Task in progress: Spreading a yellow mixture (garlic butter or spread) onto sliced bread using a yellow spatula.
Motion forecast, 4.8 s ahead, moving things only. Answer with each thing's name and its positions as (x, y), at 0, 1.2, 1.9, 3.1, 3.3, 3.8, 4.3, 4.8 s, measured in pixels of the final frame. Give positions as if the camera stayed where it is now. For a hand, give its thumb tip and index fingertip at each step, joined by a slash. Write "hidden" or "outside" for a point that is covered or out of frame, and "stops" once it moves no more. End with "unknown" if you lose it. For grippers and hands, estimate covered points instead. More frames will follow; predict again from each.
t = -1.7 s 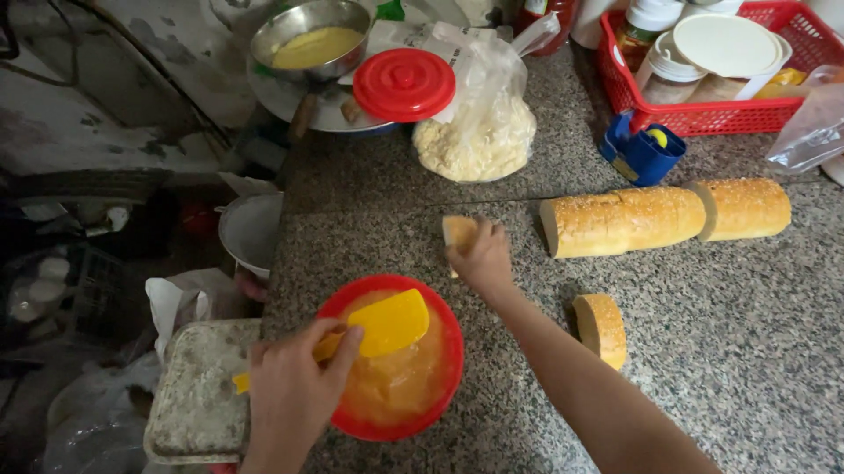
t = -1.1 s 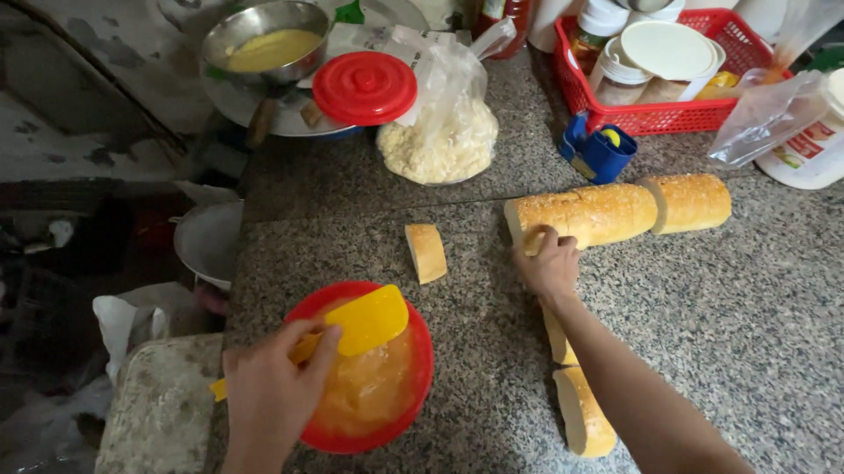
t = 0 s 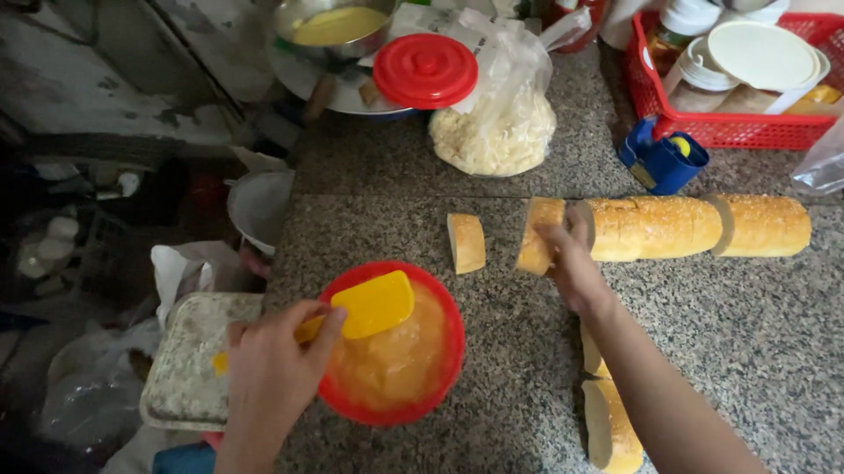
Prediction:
yellow spatula: (347, 313) (409, 339) (389, 339) (428, 366) (393, 329) (355, 355) (402, 338) (406, 341)
sesame bread slice: (539, 236) (515, 340) (509, 343) (511, 392) (513, 378) (534, 351) (529, 348) (524, 345)
left hand: (341, 318)/(320, 323) (390, 338)/(391, 362) (384, 339)/(371, 341) (420, 366)/(413, 360) (387, 324)/(368, 333) (356, 344)/(343, 362) (390, 341)/(390, 362) (394, 337)/(397, 355)
right hand: (538, 228)/(564, 207) (553, 295)/(512, 304) (550, 298)/(508, 306) (532, 320)/(493, 316) (541, 320)/(495, 318) (571, 304)/(529, 313) (563, 311)/(519, 316) (567, 311)/(518, 317)

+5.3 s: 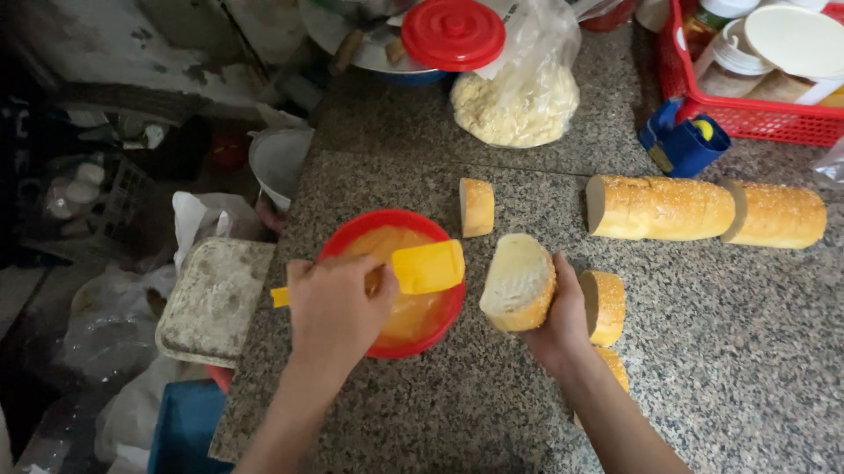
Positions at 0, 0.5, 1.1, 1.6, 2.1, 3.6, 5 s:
yellow spatula: (393, 274) (434, 305) (446, 257) (481, 304) (380, 275) (408, 272) (419, 300)
sesame bread slice: (518, 283) (515, 271) (494, 324) (501, 341) (528, 310) (531, 286) (532, 289)
left hand: (385, 269)/(378, 279) (417, 319)/(421, 291) (453, 249)/(429, 245) (489, 303)/(474, 281) (383, 269)/(358, 266) (410, 272)/(400, 279) (392, 296)/(407, 278)
right hand: (570, 251)/(523, 256) (558, 245)/(512, 242) (515, 270)/(470, 288) (504, 279)/(478, 286) (549, 252)/(501, 282) (579, 245)/(536, 251) (576, 252)/(521, 246)

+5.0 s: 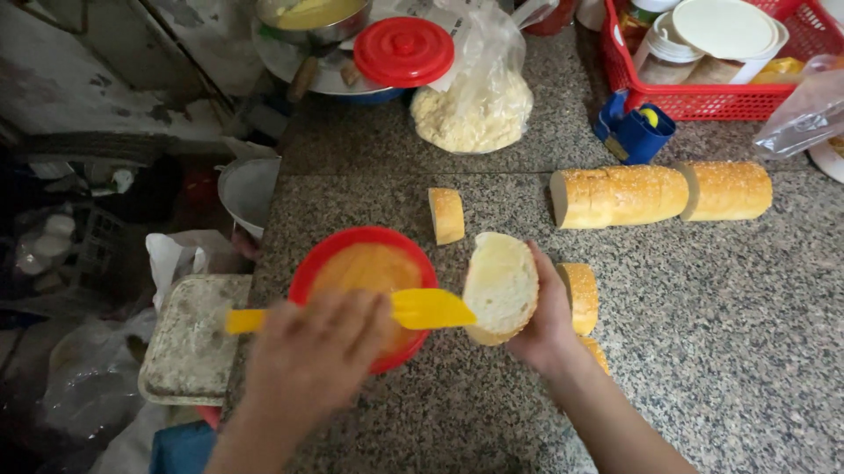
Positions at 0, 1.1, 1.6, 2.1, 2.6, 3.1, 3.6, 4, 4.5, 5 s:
yellow spatula: (389, 311) (370, 284) (365, 281) (375, 295) (381, 296) (383, 304) (362, 284) (416, 301) (421, 307) (430, 313)
sesame bread slice: (501, 287) (490, 308) (489, 306) (489, 300) (495, 297) (490, 303) (493, 293) (483, 273) (466, 332) (476, 356)
left hand: (364, 311)/(374, 290) (379, 276)/(353, 276) (370, 272)/(349, 288) (373, 295)/(371, 313) (371, 294)/(361, 312) (375, 297)/(369, 306) (356, 277)/(348, 286) (410, 319)/(402, 294) (426, 305)/(403, 293) (435, 304)/(426, 297)
right hand: (536, 247)/(486, 248) (518, 247)/(479, 260) (517, 248)/(482, 260) (524, 263)/(494, 273) (530, 263)/(487, 275) (531, 264)/(491, 276) (531, 259)/(498, 264) (518, 245)/(475, 246) (465, 274)/(435, 290) (479, 308)/(459, 327)

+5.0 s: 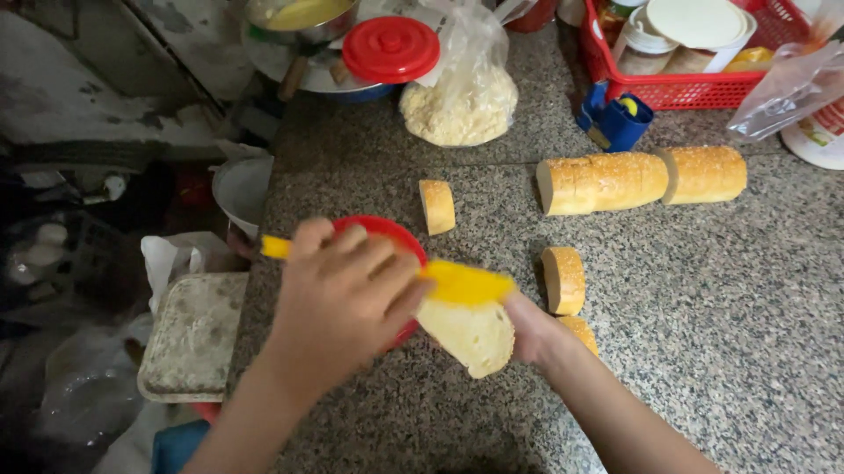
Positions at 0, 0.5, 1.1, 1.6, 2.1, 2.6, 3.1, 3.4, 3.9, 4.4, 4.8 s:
yellow spatula: (422, 275) (441, 339) (460, 318) (469, 292) (464, 288) (436, 293) (354, 281) (348, 247) (337, 247) (272, 282) (283, 285)
sesame bread slice: (468, 328) (503, 298) (659, 283) (605, 277) (598, 272) stops
sesame bread slice: (554, 187) (554, 187) (554, 187) (554, 187) (554, 187) (554, 187) (544, 178) (526, 178) (521, 173) (479, 230) (464, 259)
left hand: (426, 267)/(417, 260) (438, 332)/(421, 341) (464, 317)/(445, 321) (474, 290)/(452, 311) (470, 289)/(450, 304) (438, 295)/(416, 301) (357, 283)/(333, 295) (349, 250)/(333, 257) (341, 248)/(324, 252) (269, 287)/(262, 306) (277, 282)/(285, 311)
right hand: (470, 283)/(451, 304) (522, 254)/(486, 272) (697, 252)/(651, 253) (618, 249)/(604, 250) (603, 242)/(593, 244) (613, 208)/(610, 207) (536, 197)/(557, 182) (530, 182)/(545, 183) (502, 180)/(543, 144) (505, 186)/(463, 203) (472, 205)/(441, 223)

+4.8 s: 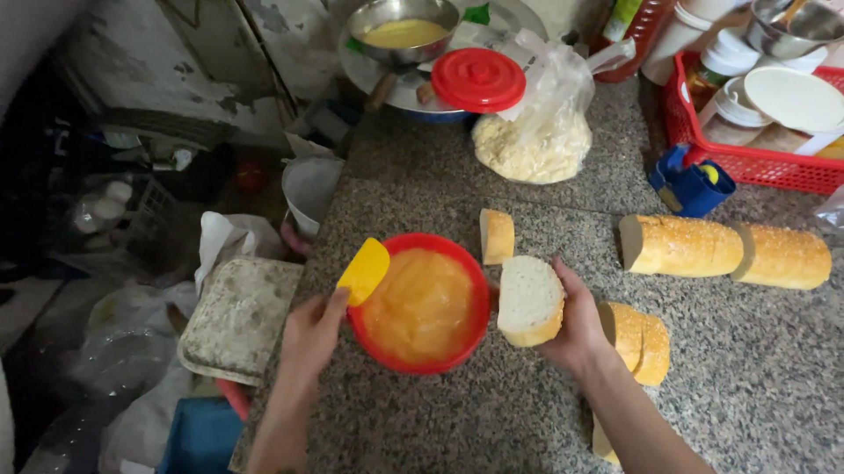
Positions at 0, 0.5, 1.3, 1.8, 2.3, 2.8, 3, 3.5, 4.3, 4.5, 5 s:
yellow spatula: (347, 291) (409, 301) (427, 302) (481, 286) (467, 307) (446, 269) (465, 307) (423, 301) (431, 300) (461, 290) (452, 319)
sesame bread slice: (530, 300) (531, 318) (535, 323) (516, 327) (528, 333) (539, 338) (543, 336) (545, 323) (541, 316) (531, 308) (532, 312)
left hand: (344, 288)/(343, 317) (406, 296)/(391, 305) (423, 296)/(416, 306) (468, 286)/(468, 268) (464, 307)/(457, 290) (453, 262)/(432, 273) (473, 298)/(452, 307) (422, 296)/(416, 308) (429, 290)/(416, 306) (460, 290)/(448, 281) (445, 325)/(438, 319)
right hand: (559, 251)/(517, 262) (561, 270)/(524, 284) (580, 282)/(534, 288) (570, 282)/(522, 286) (576, 283)/(528, 285) (582, 280)/(530, 291) (585, 278)/(538, 288) (583, 287)/(543, 289) (589, 283)/(543, 288) (583, 279)/(544, 275) (581, 276)/(533, 279)

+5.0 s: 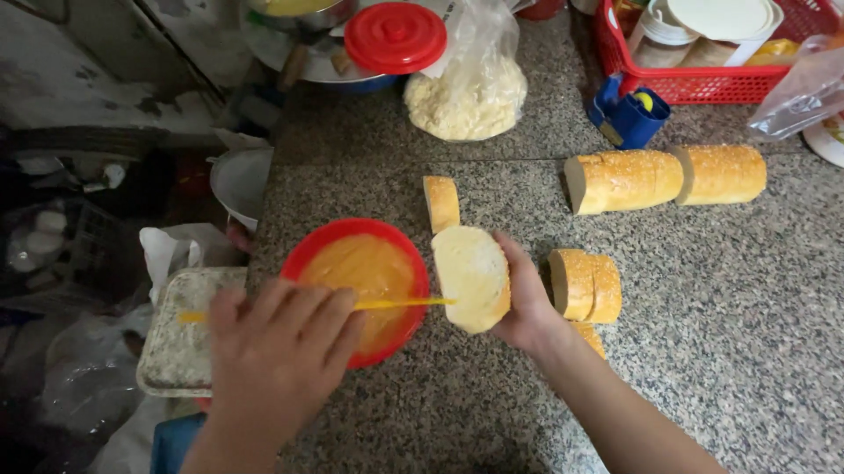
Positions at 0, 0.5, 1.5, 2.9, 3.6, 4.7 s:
yellow spatula: (356, 305) (434, 311) (386, 304) (334, 287) (363, 288) (352, 284)
sesame bread slice: (472, 278) (471, 315) (493, 280) (479, 276) (483, 284) (481, 284)
left hand: (350, 313)/(340, 308) (452, 318)/(430, 294) (387, 302)/(373, 302) (338, 278)/(325, 293) (361, 284)/(355, 294) (347, 291)/(332, 281)
right hand: (502, 235)/(460, 246) (474, 264)/(449, 288) (514, 226)/(468, 248) (467, 261)/(500, 230) (515, 240)/(480, 250) (517, 237)/(470, 241)

